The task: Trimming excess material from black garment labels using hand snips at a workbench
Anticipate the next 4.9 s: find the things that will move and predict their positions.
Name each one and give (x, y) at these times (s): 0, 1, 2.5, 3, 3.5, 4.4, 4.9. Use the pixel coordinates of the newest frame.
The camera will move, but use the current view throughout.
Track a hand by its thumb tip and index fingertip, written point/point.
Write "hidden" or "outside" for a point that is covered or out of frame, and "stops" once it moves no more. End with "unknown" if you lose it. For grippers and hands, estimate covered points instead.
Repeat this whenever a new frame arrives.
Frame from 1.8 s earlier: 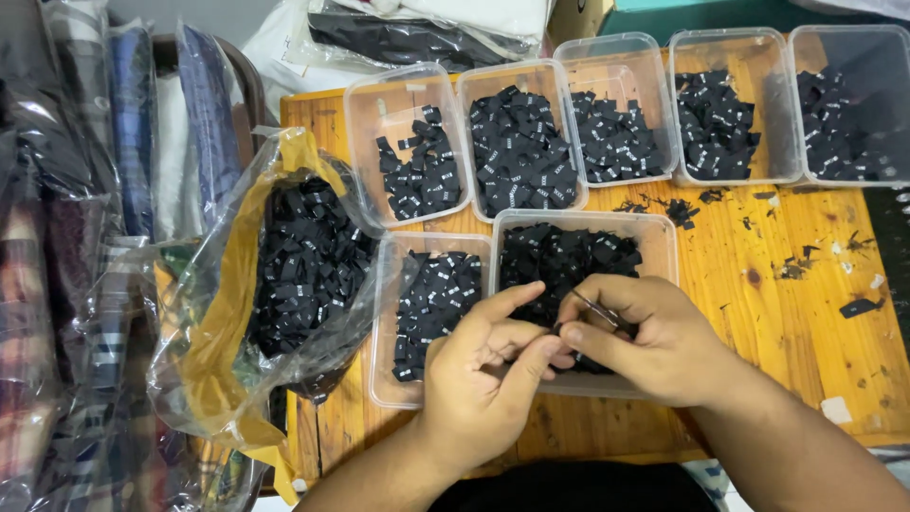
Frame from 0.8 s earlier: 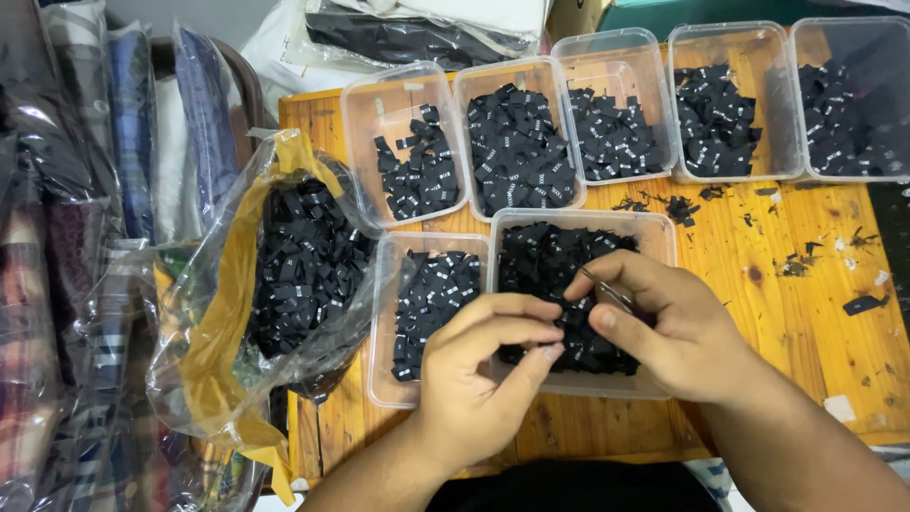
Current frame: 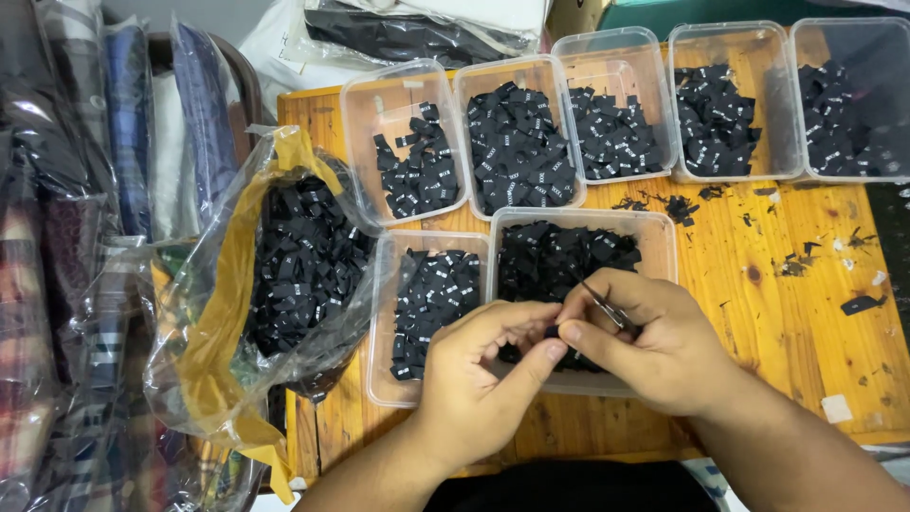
black thread snips: (609, 310) (575, 334) (578, 337) (577, 336) (586, 315) (619, 398) (788, 146)
black garment label: (552, 331) (528, 330) (531, 335) (531, 335) (542, 326) hidden hidden
left hand: (559, 341)/(559, 312) (524, 331)/(527, 331) (530, 338)/(532, 338) (531, 338)/(529, 341) (532, 333)/(540, 323) (549, 340)/(543, 308) (537, 326)/(540, 304)
right hand: (564, 327)/(570, 331) (571, 356)/(568, 342) (570, 356)/(569, 345) (570, 352)/(571, 345) (584, 334)/(580, 330) (582, 367)/(564, 363) (756, 149)/(755, 141)

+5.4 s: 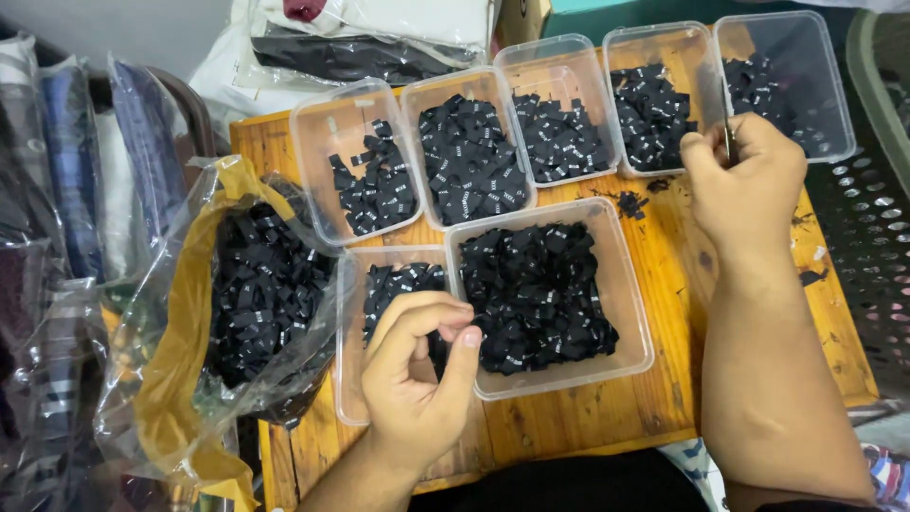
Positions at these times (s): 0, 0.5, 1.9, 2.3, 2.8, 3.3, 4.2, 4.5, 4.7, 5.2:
black thread snips: (729, 142) (698, 211) (677, 129) (764, 97) (697, 128) (683, 164) (626, 233) (582, 276) (565, 307) (514, 340)
left hand: (469, 325)/(470, 318) (469, 331)/(470, 324) (454, 332)/(455, 323) (457, 328)/(464, 323) (465, 326)/(468, 320) (449, 328)/(450, 331) (513, 293)/(514, 270) (445, 274)/(449, 272) (441, 282)/(442, 279) (414, 280)/(415, 277)
right hand: (697, 137)/(704, 159) (667, 222)/(674, 237) (669, 145)/(692, 155) (714, 114)/(709, 121) (647, 134)/(643, 143) (637, 167)/(665, 186) (586, 254)/(592, 224) (568, 296)/(583, 288) (571, 327)/(577, 311) (536, 352)/(533, 331)

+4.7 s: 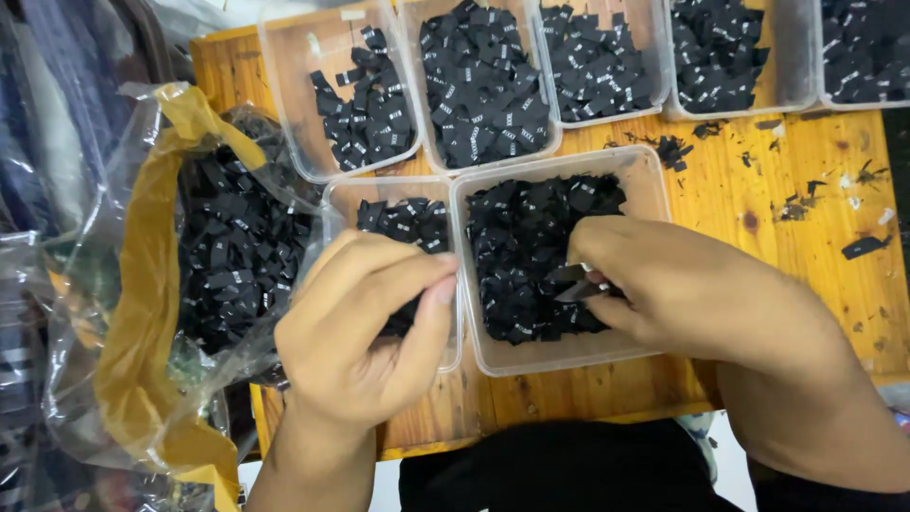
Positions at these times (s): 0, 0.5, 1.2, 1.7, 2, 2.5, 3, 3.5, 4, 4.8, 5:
black thread snips: (589, 282) (527, 315) (535, 304) (661, 303) (667, 306) (668, 245) (670, 250) (691, 232) (682, 235) (692, 238) (708, 233)
black garment label: hidden hidden hidden (531, 284) (539, 281) (543, 280) (540, 285) (564, 281) (564, 285) (575, 287) (583, 274)
black garment label: hidden hidden hidden hidden (519, 282) (510, 284) (515, 286) (518, 281) (506, 283) (509, 294) (490, 282)
left hand: (446, 271)/(447, 266) (411, 267)/(412, 262) (413, 272)/(411, 264) (512, 287)/(520, 266) (532, 300)/(527, 270) (530, 295)/(518, 275) (530, 300)/(520, 268) (510, 287)/(511, 288) (515, 299)/(508, 263) (496, 289)/(514, 284) (501, 289)/(505, 270)
right hand: (594, 305)/(603, 287) (551, 330)/(550, 307) (545, 317)/(535, 301) (558, 276)/(637, 290) (565, 265)/(636, 290) (575, 279)/(646, 272) (563, 283)/(644, 282) (591, 279)/(672, 265) (587, 286)/(666, 264) (583, 298)/(672, 271) (595, 281)/(679, 268)

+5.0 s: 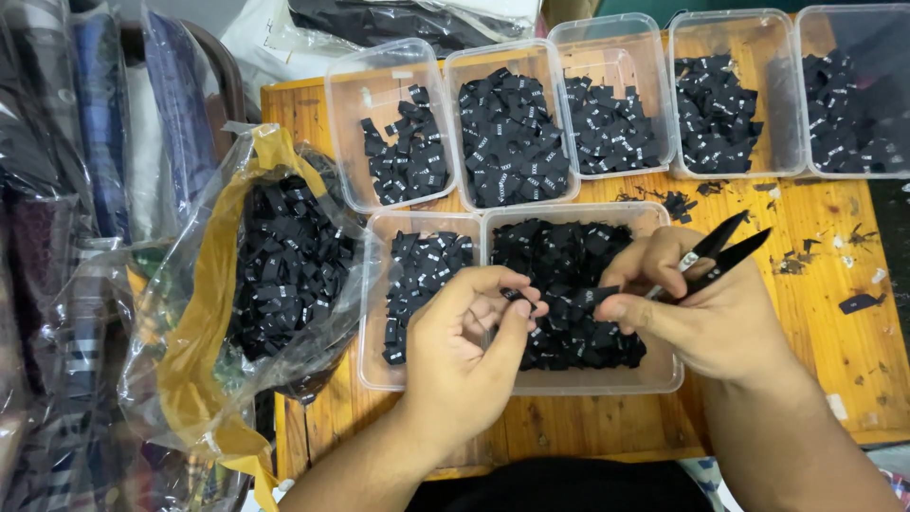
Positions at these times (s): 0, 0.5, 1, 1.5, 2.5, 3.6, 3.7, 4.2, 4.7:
black thread snips: (702, 266) (666, 286) (654, 295) (614, 297) (569, 326) (570, 325) (570, 326) (569, 326) (590, 298)
black garment label: (594, 297) (561, 319) (562, 323) (520, 297) (516, 306) (514, 303) (514, 304) (516, 303) (533, 317)
left hand: (524, 305)/(528, 288) (531, 316)/(512, 302) (555, 326)/(553, 315) (510, 300)/(516, 298) (504, 313)/(508, 311) (514, 319)/(514, 315) (514, 319)/(514, 315) (517, 321)/(514, 317) (526, 323)/(532, 313)
right hand: (605, 305)/(678, 295) (586, 312)/(648, 313) (575, 327)/(636, 324) (623, 288)/(588, 290) (566, 346)/(563, 316) (567, 342)/(564, 317) (567, 343)/(565, 317) (566, 343)/(566, 317) (598, 319)/(588, 288)

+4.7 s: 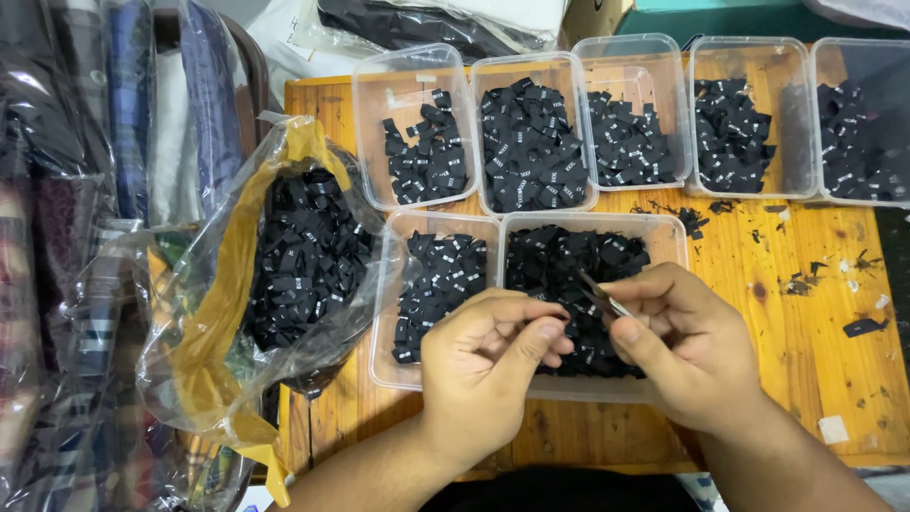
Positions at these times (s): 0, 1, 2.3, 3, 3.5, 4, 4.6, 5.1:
black thread snips: (611, 304) (665, 290) (613, 173) (798, 142) (723, 198) (648, 295) (649, 295) (629, 297)
black garment label: (560, 319) (607, 315) hidden hidden hidden hidden hidden hidden
black garment label: hidden (566, 305) (550, 305) (560, 315) (563, 309) (567, 308) (573, 282) (567, 321)
left hand: (554, 324)/(559, 314) (564, 326)/(583, 320) (557, 321)/(543, 298) (566, 322)/(576, 313) (567, 327)/(549, 294) (553, 320)/(571, 314) (556, 328)/(580, 297) (565, 330)/(565, 317)
right hand: (620, 325)/(610, 295) (629, 315)/(622, 311) (577, 187)/(581, 191) (739, 156)/(747, 166) (671, 200)/(653, 194) (606, 303)/(589, 292) (596, 307)/(596, 310) (601, 310)/(586, 286)

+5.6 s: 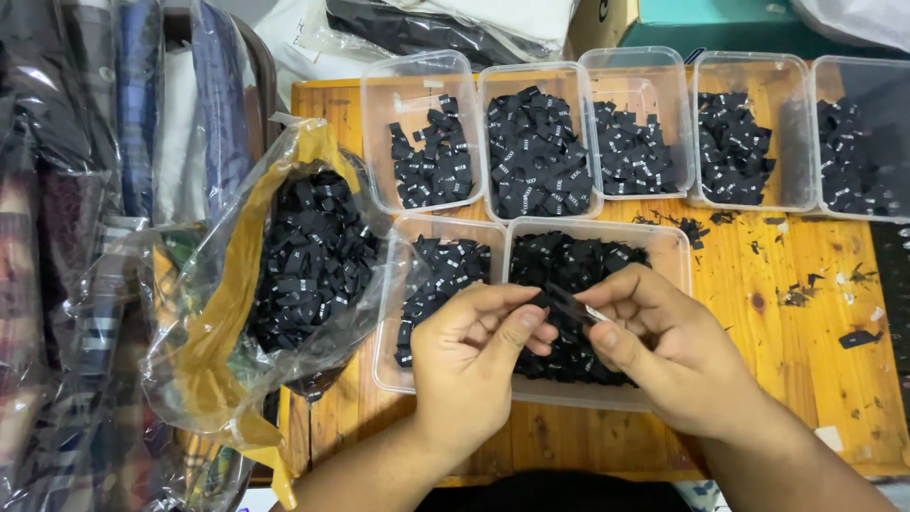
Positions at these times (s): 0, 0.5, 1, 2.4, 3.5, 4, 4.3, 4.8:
black thread snips: (586, 313) (578, 324) (574, 323) (586, 334) (620, 304) (628, 205) (616, 185) (586, 297)
black garment label: (543, 300) (535, 300) (533, 302) (541, 314) (559, 307) (592, 200) hidden hidden
left hand: (534, 312)/(533, 295) (526, 310)/(526, 301) (524, 312)/(524, 303) (531, 324)/(531, 318) (544, 326)/(547, 291) (496, 297)/(506, 282) (475, 298)/(479, 282) (455, 304)/(484, 291)
right hand: (594, 330)/(586, 311) (581, 338)/(572, 317) (576, 338)/(571, 318) (584, 345)/(575, 325) (586, 321)/(581, 300) (589, 209)/(593, 211) (585, 190)/(576, 158) (589, 310)/(557, 289)

